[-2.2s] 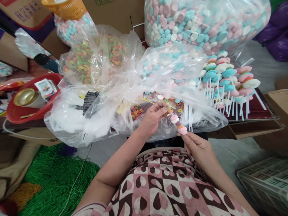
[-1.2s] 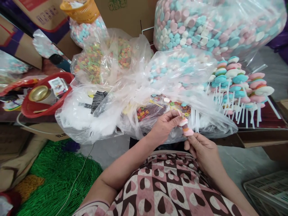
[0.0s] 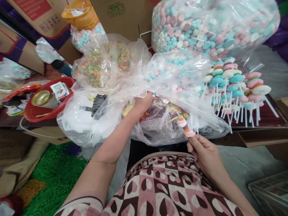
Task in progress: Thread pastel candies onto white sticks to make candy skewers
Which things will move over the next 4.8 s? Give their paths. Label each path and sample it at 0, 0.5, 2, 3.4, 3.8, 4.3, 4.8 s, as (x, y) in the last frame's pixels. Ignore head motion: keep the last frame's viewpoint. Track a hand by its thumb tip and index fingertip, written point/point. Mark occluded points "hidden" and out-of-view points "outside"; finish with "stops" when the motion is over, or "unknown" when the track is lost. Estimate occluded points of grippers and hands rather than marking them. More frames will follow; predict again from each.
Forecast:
pink and white candy skewer: (185, 128) (184, 127) (179, 126) (177, 123) (178, 123) (182, 124) (169, 119)
small orange gummy ring: (180, 118) (178, 117) (172, 116) (170, 116) (170, 115) (174, 117) (163, 112)
pale blue marshmallow: (153, 95) (159, 99) (167, 110) (168, 111) (168, 110) (174, 112) (162, 107)
left hand: (153, 97)/(155, 96) (160, 100)/(161, 97) (168, 108)/(166, 107) (171, 110)/(169, 110) (168, 105)/(166, 105) (178, 111)/(177, 113) (165, 104)/(164, 106)
right hand: (189, 136)/(185, 138) (189, 135)/(183, 137) (185, 136)/(180, 135) (182, 132)/(175, 135) (182, 132)/(174, 134) (182, 131)/(180, 141) (179, 136)/(173, 142)

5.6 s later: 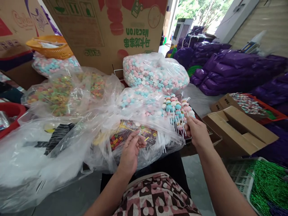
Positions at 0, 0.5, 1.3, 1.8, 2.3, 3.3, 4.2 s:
pink and white candy skewer: (189, 115) (188, 122) hidden hidden hidden hidden hidden
white candy stick: hidden hidden (164, 143) (174, 168) (164, 148) (165, 139) (163, 135)
left hand: (139, 136)/(139, 132) (144, 140)/(146, 136) (147, 144)/(151, 140) (147, 143)/(151, 141) (153, 118)/(155, 114) (155, 128)/(157, 126) (158, 125)/(161, 122)
right hand: (184, 116)/(182, 121) (169, 142)/(167, 140) (161, 135)/(163, 138) (163, 148)/(165, 152) (163, 146)/(162, 145) (159, 140)/(158, 136) (162, 137)/(165, 130)

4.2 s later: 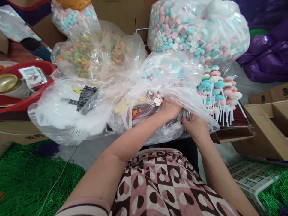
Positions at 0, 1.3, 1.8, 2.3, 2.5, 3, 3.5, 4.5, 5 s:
white candy stick: (184, 115) (184, 115) (187, 118) (179, 117) (179, 114) (172, 107) (174, 111) (170, 123) (189, 140)
white marshmallow: hidden hidden hidden hidden hidden (167, 107) (165, 114) (161, 109) (159, 109)
left hand: (183, 102)/(186, 100) (168, 111)/(168, 110) (162, 115)/(163, 114) (165, 105)/(163, 105) (166, 108)/(163, 105) (162, 112)/(165, 110) (163, 112)/(168, 109) (164, 109)/(161, 107) (163, 110)/(158, 106)
right hand: (183, 116)/(187, 110) (184, 114)/(184, 110) (187, 121)/(182, 118) (181, 124)/(176, 119) (179, 118)/(175, 114) (169, 108)/(167, 107) (168, 113)/(171, 121) (172, 132)/(164, 127) (182, 127)/(176, 133)

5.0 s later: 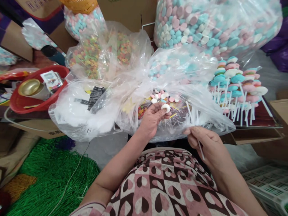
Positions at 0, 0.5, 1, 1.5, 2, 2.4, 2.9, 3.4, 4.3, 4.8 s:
white candy stick: (198, 141) (217, 123) (228, 127) (227, 125) (180, 119) (175, 122) (176, 123) stops
white marshmallow: (166, 108) (173, 115) (175, 117) (170, 114) (167, 109) (165, 107) (166, 110) (165, 110) (167, 111) (167, 111)
left hand: (169, 108)/(165, 105) (177, 114)/(172, 110) (181, 118)/(176, 113) (175, 114)/(170, 109) (172, 109)/(166, 103) (170, 108)/(165, 100) (167, 113)/(169, 103) (165, 112)/(167, 105) (167, 114)/(169, 105) (167, 114)/(170, 105)
right hand: (190, 126)/(183, 133) (205, 122)/(205, 121) (205, 122)/(203, 119) (205, 122)/(202, 119) (183, 132)/(174, 127) (178, 133)/(172, 131) (180, 134)/(174, 135) (181, 133)/(174, 134) stops

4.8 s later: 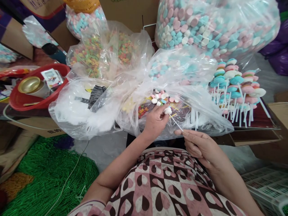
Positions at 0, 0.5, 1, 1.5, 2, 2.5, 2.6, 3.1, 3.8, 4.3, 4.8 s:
white candy stick: (177, 124) (178, 125) (184, 118) (188, 118) (180, 120) (182, 120) (180, 120) (181, 121) (180, 121) (189, 117) (186, 117)
white marshmallow: (168, 111) (171, 113) (187, 124) (189, 121) (182, 124) (184, 123) (182, 124) (183, 124) (181, 124) (190, 123) (188, 123)
small yellow gummy ring: hidden hidden hidden hidden hidden (169, 105) (170, 105) (175, 111) (177, 115) (189, 119) (186, 119)
left hand: (167, 114)/(170, 104) (168, 115)/(173, 108) (181, 127)/(193, 121) (162, 116)/(162, 117) (169, 115)/(167, 113) (172, 105)/(170, 106) (173, 106)/(170, 106) (176, 111)/(174, 110) (178, 117)/(177, 115) (171, 110)/(172, 108) (155, 99)/(157, 98)
right hand: (182, 131)/(175, 132) (179, 130)/(173, 132) (184, 125)/(186, 136) (189, 126)/(185, 130) (182, 129)/(178, 134) (185, 129)/(179, 132) (184, 129)/(177, 134) (184, 131)/(178, 133) (181, 131)/(176, 135) (189, 127)/(183, 129) (186, 128)/(181, 129)

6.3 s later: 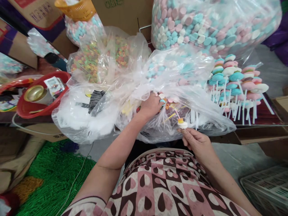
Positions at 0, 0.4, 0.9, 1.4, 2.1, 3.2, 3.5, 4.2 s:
white candy stick: (180, 119) (179, 118) (175, 119) (176, 119) (179, 121) (187, 123) (188, 122) (184, 122)
small yellow gummy ring: (180, 121) (179, 119) (175, 119) (177, 121) (179, 122) (187, 122) (187, 121) (183, 122)
bright blue marshmallow: (162, 101) (164, 102) (168, 106) (169, 107) (174, 111) (185, 116) (186, 116) (182, 116)
left hand: (162, 102)/(160, 103) (166, 102)/(166, 101) (170, 106)/(170, 104) (171, 108)/(169, 104) (176, 112)/(176, 109) (158, 108)/(160, 107) (166, 106)/(169, 107) (166, 103)/(167, 103)
right hand: (182, 130)/(177, 133) (181, 130)/(175, 131) (178, 131)/(173, 133) (182, 132)/(176, 134) (184, 132)/(179, 135) (187, 129)/(182, 131) (187, 128)/(182, 131) (184, 130)/(180, 133)

